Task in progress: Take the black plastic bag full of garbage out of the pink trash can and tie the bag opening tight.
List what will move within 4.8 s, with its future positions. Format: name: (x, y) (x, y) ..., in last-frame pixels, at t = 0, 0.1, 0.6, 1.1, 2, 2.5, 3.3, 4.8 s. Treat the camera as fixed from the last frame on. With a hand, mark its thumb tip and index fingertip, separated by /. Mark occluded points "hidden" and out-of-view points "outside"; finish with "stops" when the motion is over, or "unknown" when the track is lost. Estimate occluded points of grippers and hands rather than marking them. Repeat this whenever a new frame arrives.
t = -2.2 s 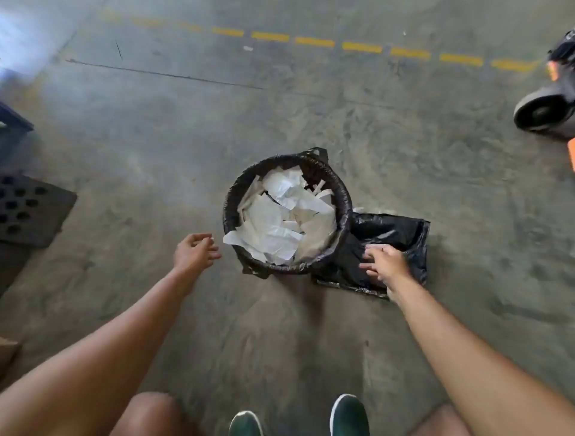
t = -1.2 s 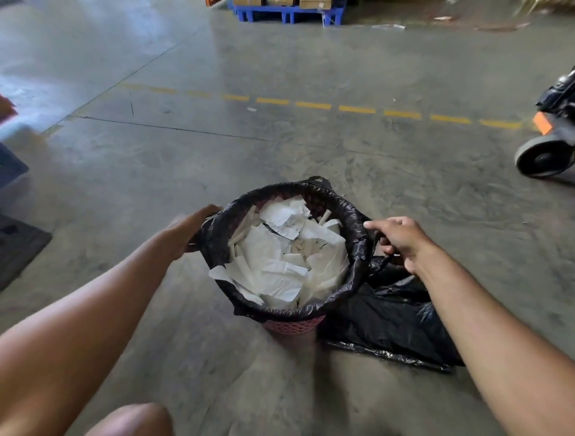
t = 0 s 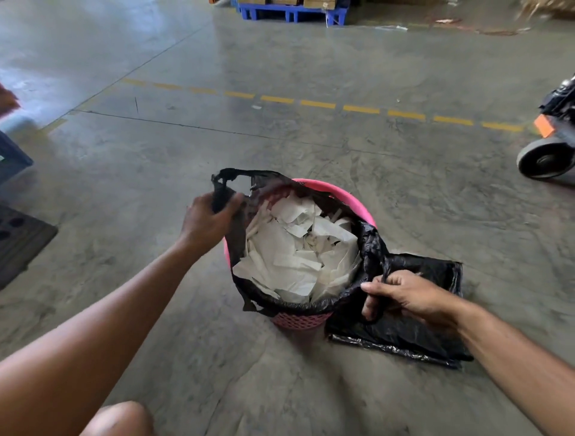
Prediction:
black garbage bag full of paper: (299, 247) (301, 250) (306, 245) (315, 249) (307, 266) (306, 260) (291, 263) (304, 261)
left hand: (243, 196)/(243, 205) (216, 171)/(225, 175) (298, 185)/(268, 187) (291, 246)/(294, 245) (331, 225)/(326, 233) (324, 180)/(345, 195) (314, 180)/(324, 208) (259, 245)/(256, 247)
right hand: (360, 287)/(367, 310) (391, 261)/(392, 281) (394, 179)/(390, 195) (396, 186)/(393, 201) (296, 199)/(306, 198) (329, 202)/(325, 187) (314, 241)/(311, 238) (354, 241)/(356, 240)

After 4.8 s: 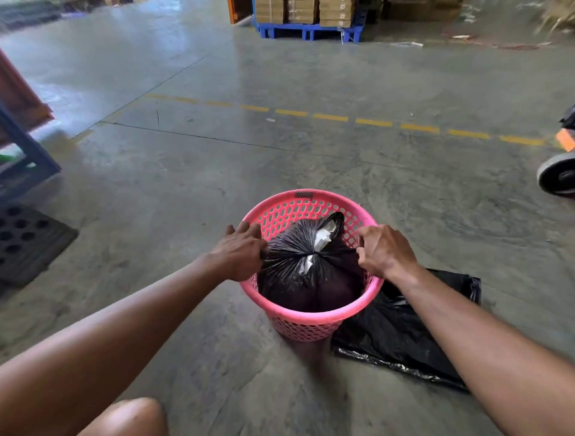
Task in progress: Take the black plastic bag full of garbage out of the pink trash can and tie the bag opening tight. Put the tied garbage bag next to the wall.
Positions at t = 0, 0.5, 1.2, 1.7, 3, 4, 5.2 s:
black garbage bag full of paper: (310, 270) (310, 275) (309, 277) (297, 280) (319, 273) (21, 16) outside
pink perforated trash can: (309, 274) (309, 274) (309, 274) (309, 274) (308, 270) (271, 278) hidden
left hand: (265, 252)/(262, 254) (322, 229)/(334, 231) (315, 225)/(320, 237) (318, 238)/(326, 238) (305, 249)/(310, 242) (186, 5)/(180, 17) outside
right hand: (361, 251)/(363, 249) (341, 235)/(346, 232) (332, 236)/(331, 235) (310, 255)/(316, 257) (371, 275)/(386, 260) (233, 161)/(312, 90) outside

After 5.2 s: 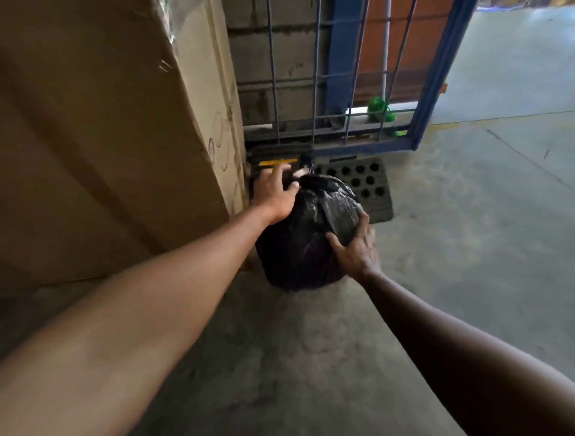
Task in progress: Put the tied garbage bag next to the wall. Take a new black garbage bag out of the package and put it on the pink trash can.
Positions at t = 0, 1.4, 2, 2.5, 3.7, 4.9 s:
black garbage bag full of paper: (307, 234) (347, 258) stops

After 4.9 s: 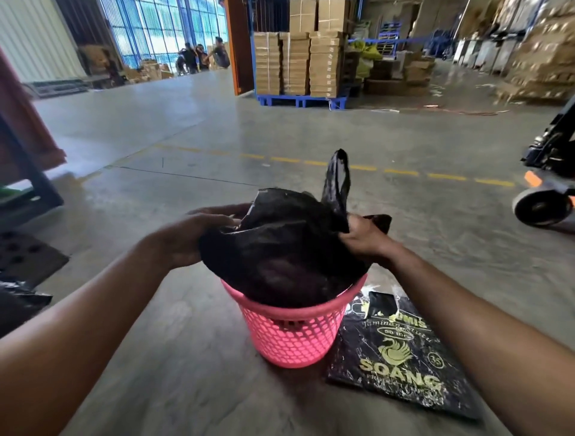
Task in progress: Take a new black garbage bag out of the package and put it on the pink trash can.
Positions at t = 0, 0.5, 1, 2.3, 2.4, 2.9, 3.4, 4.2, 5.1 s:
pink perforated trash can: (293, 319) (293, 319) (293, 319) (293, 319) (293, 319) (293, 319) (293, 319) (293, 319) (291, 279)
new empty black garbage bag: (287, 247) (279, 265) (289, 269) (285, 302) (286, 303) (286, 307) (290, 300) (290, 272) (289, 292)
left hand: (240, 228)/(259, 209) (250, 261)/(264, 222) (272, 243)/(260, 231) (206, 351)/(201, 347) (173, 351)/(177, 345) (209, 313)/(196, 309) (207, 325)/(201, 297) (219, 236)/(223, 238) (246, 218)/(240, 225)
right hand: (327, 235)/(330, 228) (308, 265)/(310, 262) (309, 234)/(324, 245) (376, 340)/(380, 325) (368, 339)/(381, 297) (385, 317)/(382, 315) (385, 306)/(388, 283) (363, 230)/(360, 237) (342, 224)/(346, 228)

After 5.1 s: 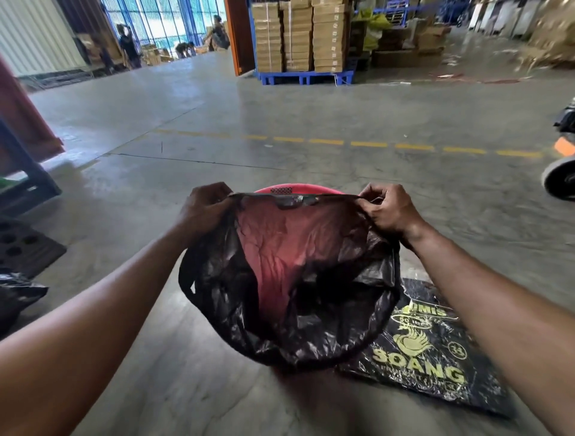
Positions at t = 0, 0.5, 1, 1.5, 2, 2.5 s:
pink perforated trash can: (289, 265) (292, 289) (293, 274) (298, 295) (276, 283) (288, 276)
new empty black garbage bag: (292, 279) (297, 306) (299, 273) (298, 259) (274, 247) (288, 241)
left hand: (240, 196)/(234, 206) (240, 201)/(244, 209) (222, 241)/(226, 256) (196, 231)/(206, 236) (218, 247)/(207, 225) (225, 238)/(234, 248)
right hand: (351, 200)/(356, 205) (344, 200)/(348, 205) (365, 235)/(363, 233) (400, 212)/(380, 243) (326, 245)/(339, 236) (348, 237)/(345, 248)

